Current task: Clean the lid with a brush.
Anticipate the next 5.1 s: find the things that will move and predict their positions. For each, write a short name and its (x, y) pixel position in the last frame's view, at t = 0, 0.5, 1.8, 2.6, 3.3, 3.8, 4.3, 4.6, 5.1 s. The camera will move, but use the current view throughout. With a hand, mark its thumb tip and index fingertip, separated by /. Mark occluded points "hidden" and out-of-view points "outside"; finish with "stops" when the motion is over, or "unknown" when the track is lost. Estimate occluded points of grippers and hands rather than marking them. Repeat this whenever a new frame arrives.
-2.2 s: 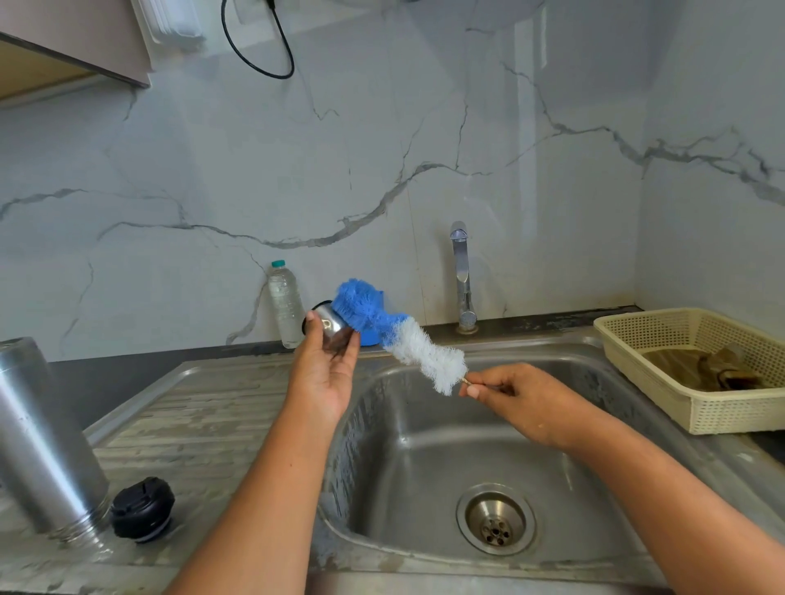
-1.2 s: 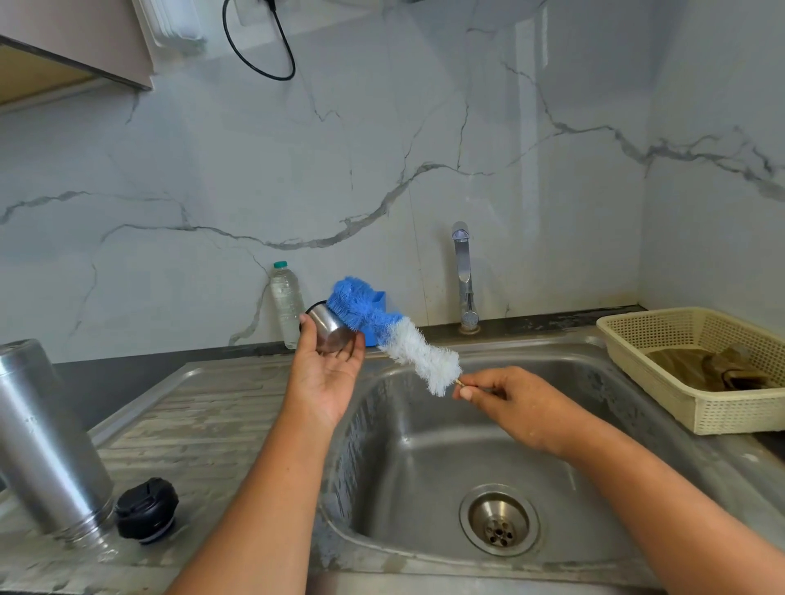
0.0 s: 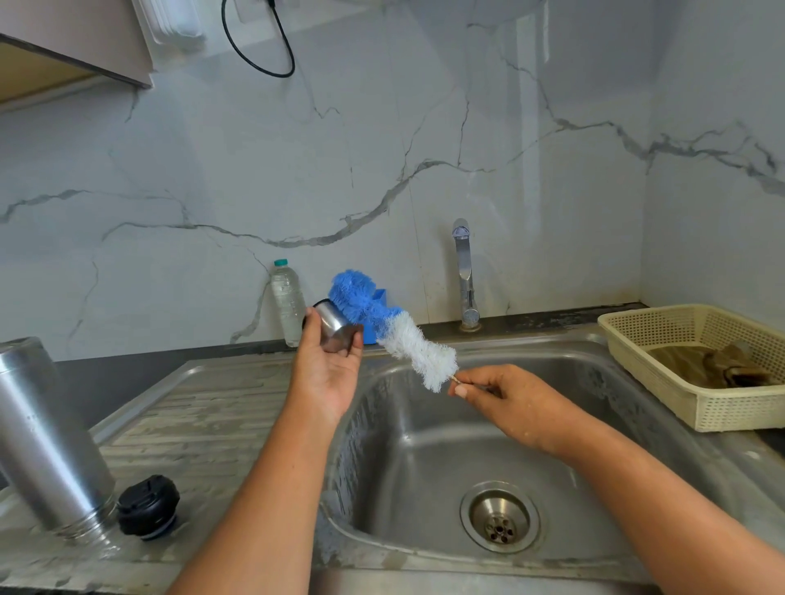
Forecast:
left hand: (318, 308)/(333, 312) (323, 309)/(343, 311) (297, 309)/(324, 312) (316, 311)/(337, 312) (304, 310)/(331, 307) (311, 314)/(338, 318) (313, 312)/(342, 309) (306, 312)/(336, 313) (300, 308)/(333, 314)
right hand: (455, 387)/(439, 388) (452, 387)/(437, 393) (452, 393)/(441, 405) (454, 388)/(439, 400) (453, 396)/(442, 411) stops

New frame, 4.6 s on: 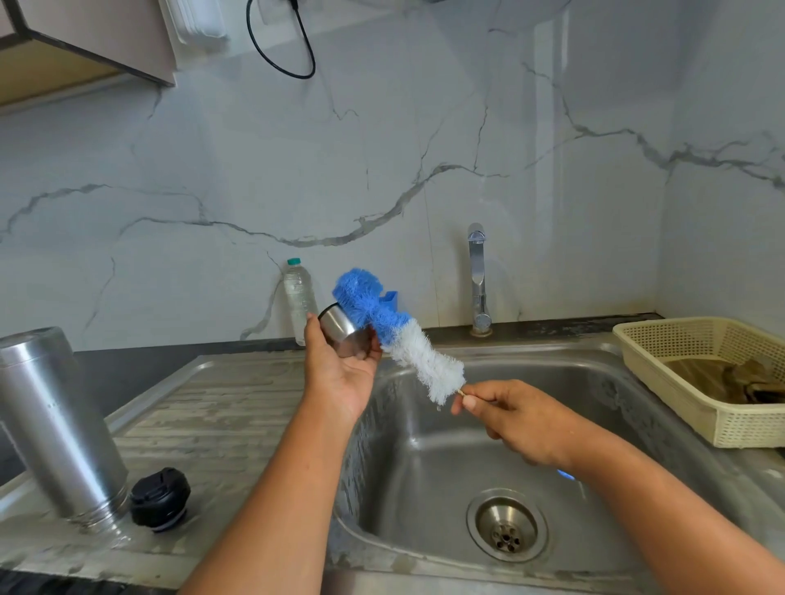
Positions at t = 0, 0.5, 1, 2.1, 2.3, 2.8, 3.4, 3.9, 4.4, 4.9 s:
small steel cup lid: (342, 330) (346, 332) (325, 331) (339, 331) (345, 329) (346, 335) (334, 332) (356, 329) (358, 334) (347, 325)
left hand: (319, 311)/(349, 313) (314, 308)/(346, 315) (306, 310)/(329, 312) (318, 304)/(338, 309) (321, 305)/(346, 314) (324, 309)/(349, 309) (316, 308)/(340, 311) (326, 310)/(356, 316) (335, 304)/(362, 309) (319, 304)/(350, 312)

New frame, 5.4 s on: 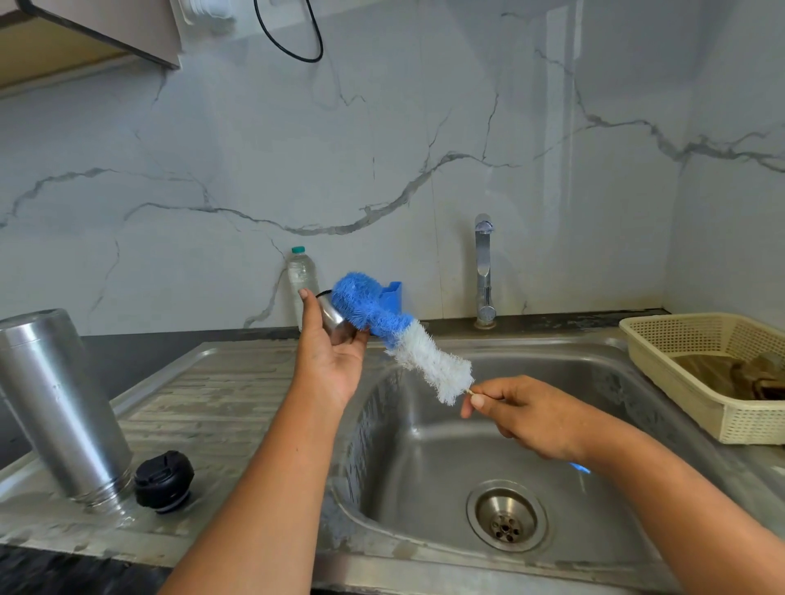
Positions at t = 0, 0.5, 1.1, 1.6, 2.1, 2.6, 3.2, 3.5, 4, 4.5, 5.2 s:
small steel cup lid: (334, 317) (351, 316) (347, 322) (335, 317) (352, 314) (352, 323) (358, 307) (365, 314) (363, 316) (357, 313) (347, 318)
blue and white bottle brush: (420, 347) (424, 337) (418, 342) (419, 349) (426, 333) (420, 347) (432, 333) (432, 333) (431, 334) (429, 335) (425, 344)
left hand: (314, 288)/(340, 293) (331, 290)/(357, 296) (316, 296)/(353, 297) (318, 294)/(341, 296) (320, 297)/(360, 307) (335, 291)/(354, 295) (334, 286)/(369, 299) (341, 298)/(367, 300) (342, 289)/(367, 298) (326, 291)/(368, 301) (325, 289)/(351, 296)
right hand: (469, 394)/(464, 421) (469, 388)/(458, 414) (466, 394)/(457, 419) (470, 396)/(462, 422) (470, 380)/(458, 405) (466, 395)/(458, 422) (473, 384)/(460, 409) (472, 379)/(460, 406) (475, 381)/(463, 408) (472, 384)/(461, 411) (470, 392)/(461, 420)

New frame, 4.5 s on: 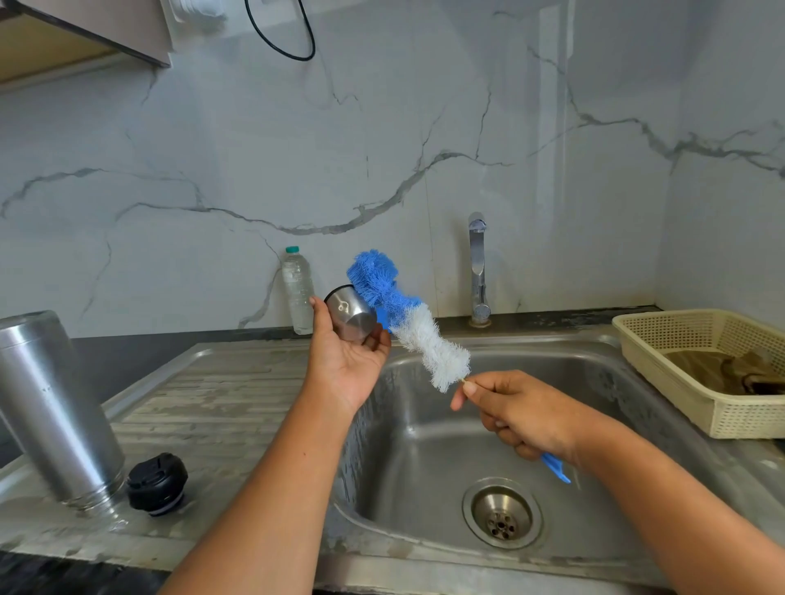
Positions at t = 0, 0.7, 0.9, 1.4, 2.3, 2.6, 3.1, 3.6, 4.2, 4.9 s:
small steel cup lid: (351, 313) (341, 317) (348, 318) (349, 304) (352, 307) (352, 305) (358, 307) (360, 316) (328, 316) (362, 312)
blue and white bottle brush: (423, 334) (419, 343) (420, 340) (426, 333) (425, 331) (424, 330) (430, 330) (426, 334) (419, 349) (430, 333)
left hand: (320, 291)/(363, 301) (319, 289)/(345, 296) (326, 291)/(360, 300) (319, 288)/(359, 300) (329, 284)/(364, 292) (328, 285)/(372, 298) (334, 298)/(360, 307) (336, 285)/(364, 299) (303, 291)/(341, 300) (329, 293)/(364, 306)
right hand: (466, 383)/(456, 409) (464, 390)/(456, 418) (463, 388)/(453, 417) (465, 382)/(454, 412) (465, 381)/(457, 411) (464, 384)/(454, 414) (470, 374)/(462, 407) (468, 380)/(462, 413) (463, 394)/(457, 426) (464, 382)/(457, 415)

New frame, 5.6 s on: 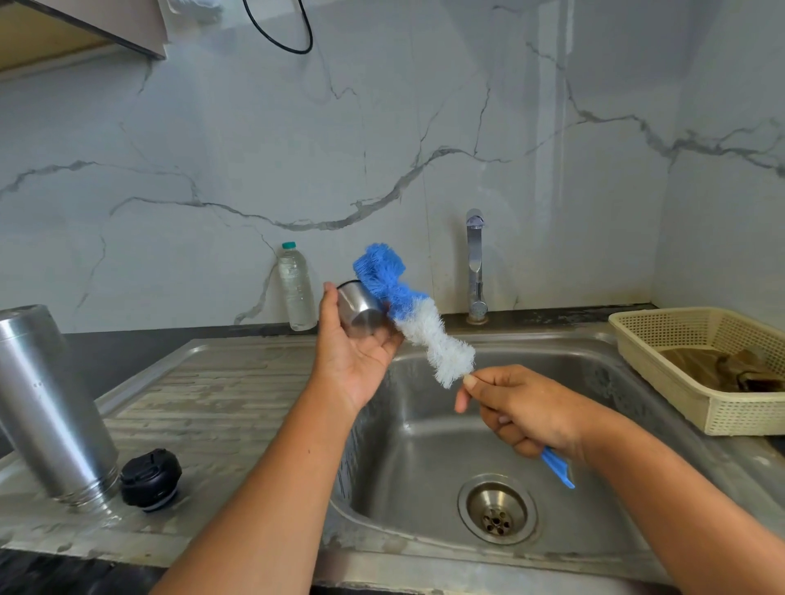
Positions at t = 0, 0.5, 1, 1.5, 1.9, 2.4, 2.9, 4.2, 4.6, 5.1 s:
small steel cup lid: (359, 308) (350, 309) (358, 315) (365, 312) (367, 312) (366, 302) (370, 299) (366, 321) (367, 329) (369, 333)
blue and white bottle brush: (429, 329) (425, 335) (425, 332) (426, 330) (427, 332) (437, 326) (441, 322) (451, 331) (431, 285) (387, 247)
left hand: (337, 284)/(370, 295) (332, 286)/(371, 292) (336, 291)/(375, 302) (340, 294)/(363, 310) (344, 298)/(376, 310) (339, 295)/(377, 307) (342, 294)/(383, 307) (376, 310)/(360, 319) (376, 315)/(371, 326) (380, 323)/(358, 331)
right hand: (464, 378)/(458, 412) (461, 385)/(455, 417) (458, 382)/(453, 414) (461, 378)/(455, 410) (463, 380)/(459, 412) (471, 373)/(465, 406) (471, 369)/(465, 404) (501, 379)/(489, 373) (495, 323)/(473, 304) (428, 225)/(418, 227)

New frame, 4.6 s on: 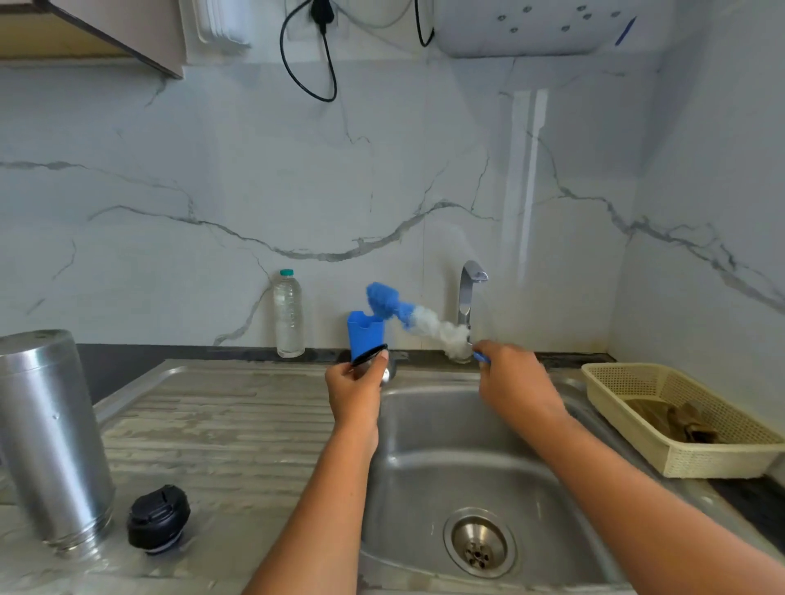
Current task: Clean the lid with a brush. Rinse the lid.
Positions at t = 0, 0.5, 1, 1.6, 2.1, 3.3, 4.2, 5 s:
small steel cup lid: (374, 364) (374, 368) (382, 369) (385, 370) (396, 366) (477, 367) (478, 379) (466, 373)
blue and white bottle brush: (437, 328) (397, 288) (377, 291) (373, 295) (380, 288) stops
chrome tap handle: (460, 351) (460, 351) hidden hidden hidden (466, 336) (477, 346) (477, 346)
left hand: (385, 352)/(377, 362) (385, 359)/(363, 365) (393, 358)/(367, 361) (393, 357)/(368, 359) (398, 354)/(393, 358) (461, 345)/(476, 329) (480, 370)/(481, 363) (471, 369)/(470, 354)
right hand: (497, 368)/(475, 349) (438, 273)/(428, 274) (397, 271)/(398, 280) (397, 276)/(395, 283) (400, 314)/(415, 324) (495, 352)/(465, 364) (477, 369)/(468, 365) (471, 368)/(469, 369)

